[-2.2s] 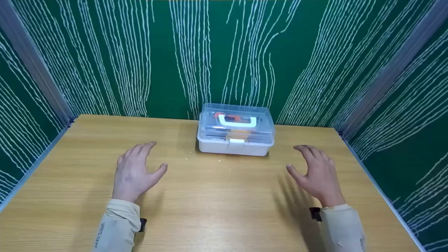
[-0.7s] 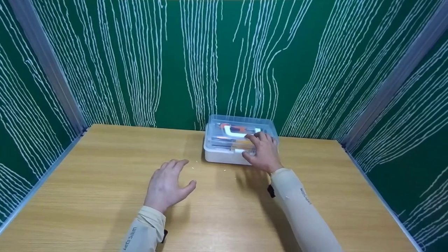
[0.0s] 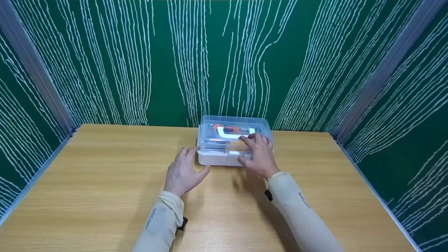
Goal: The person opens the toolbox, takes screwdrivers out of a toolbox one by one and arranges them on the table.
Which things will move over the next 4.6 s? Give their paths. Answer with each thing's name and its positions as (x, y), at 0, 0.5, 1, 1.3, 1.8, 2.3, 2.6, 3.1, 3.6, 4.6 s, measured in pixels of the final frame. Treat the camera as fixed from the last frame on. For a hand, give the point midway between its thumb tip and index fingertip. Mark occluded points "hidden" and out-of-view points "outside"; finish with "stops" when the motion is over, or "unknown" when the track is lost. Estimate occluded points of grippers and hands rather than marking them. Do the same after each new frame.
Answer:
clear plastic toolbox with white base: (234, 141) (235, 150) (236, 157) (236, 160) (236, 165) (237, 167) (236, 170) (235, 178) (235, 177) (237, 180)
left hand: (214, 155) (214, 155) (212, 160) (210, 162) (209, 167) (215, 160) (215, 165) (210, 168) (209, 153) (210, 157)
right hand: (247, 146) (249, 156) (250, 164) (250, 167) (249, 172) (251, 171) (252, 174) (256, 181) (269, 174) (274, 176)

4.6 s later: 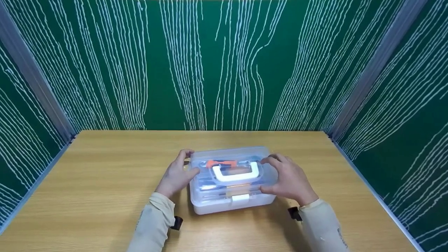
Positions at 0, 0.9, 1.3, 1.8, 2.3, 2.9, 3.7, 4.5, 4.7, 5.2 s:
clear plastic toolbox with white base: (233, 180) (231, 182) (230, 183) (229, 183) (225, 185) (225, 187) stops
left hand: (206, 159) (205, 172) (210, 169) (215, 170) (210, 178) (218, 173) (221, 188) (224, 174) stops
right hand: (269, 174) (272, 168) (278, 165) (271, 172) (267, 166) (256, 175) (255, 170) (257, 181) stops

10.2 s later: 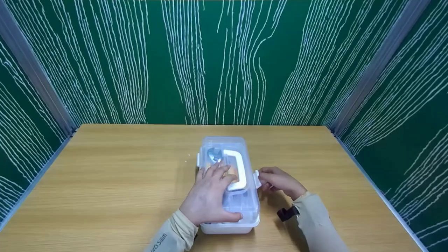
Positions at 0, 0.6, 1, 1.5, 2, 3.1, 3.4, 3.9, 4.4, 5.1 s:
left hand: (249, 194) (249, 195) (248, 195) (246, 190) (245, 185) (255, 189) (255, 188) (253, 187) (250, 186) (244, 184)
right hand: (267, 178) (265, 173) (259, 177) (259, 172) (256, 168) (256, 169) (256, 169) (256, 167) (266, 171) (263, 180)

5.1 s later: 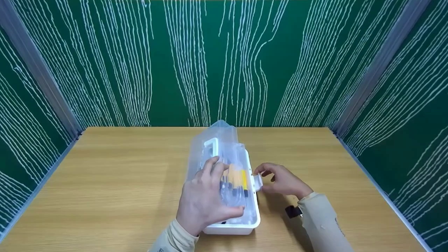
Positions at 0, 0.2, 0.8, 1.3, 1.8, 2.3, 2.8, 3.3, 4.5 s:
left hand: (245, 184) (241, 181) (222, 177) (207, 173) (191, 174) (179, 177) (171, 179) stops
right hand: (265, 181) (265, 181) (265, 180) (266, 180) (266, 180) (267, 179) (266, 180) (266, 181) (260, 171)

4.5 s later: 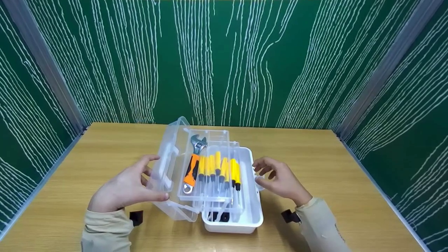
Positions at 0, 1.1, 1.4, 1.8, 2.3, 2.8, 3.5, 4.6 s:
yellow-handled screwdriver: (238, 181) (238, 181) (238, 181) (238, 181) (237, 179) (237, 180) (237, 169) (256, 159)
right hand: (263, 171) (242, 175) (240, 177) (239, 179) (237, 179) (235, 179) (240, 172) (261, 160)

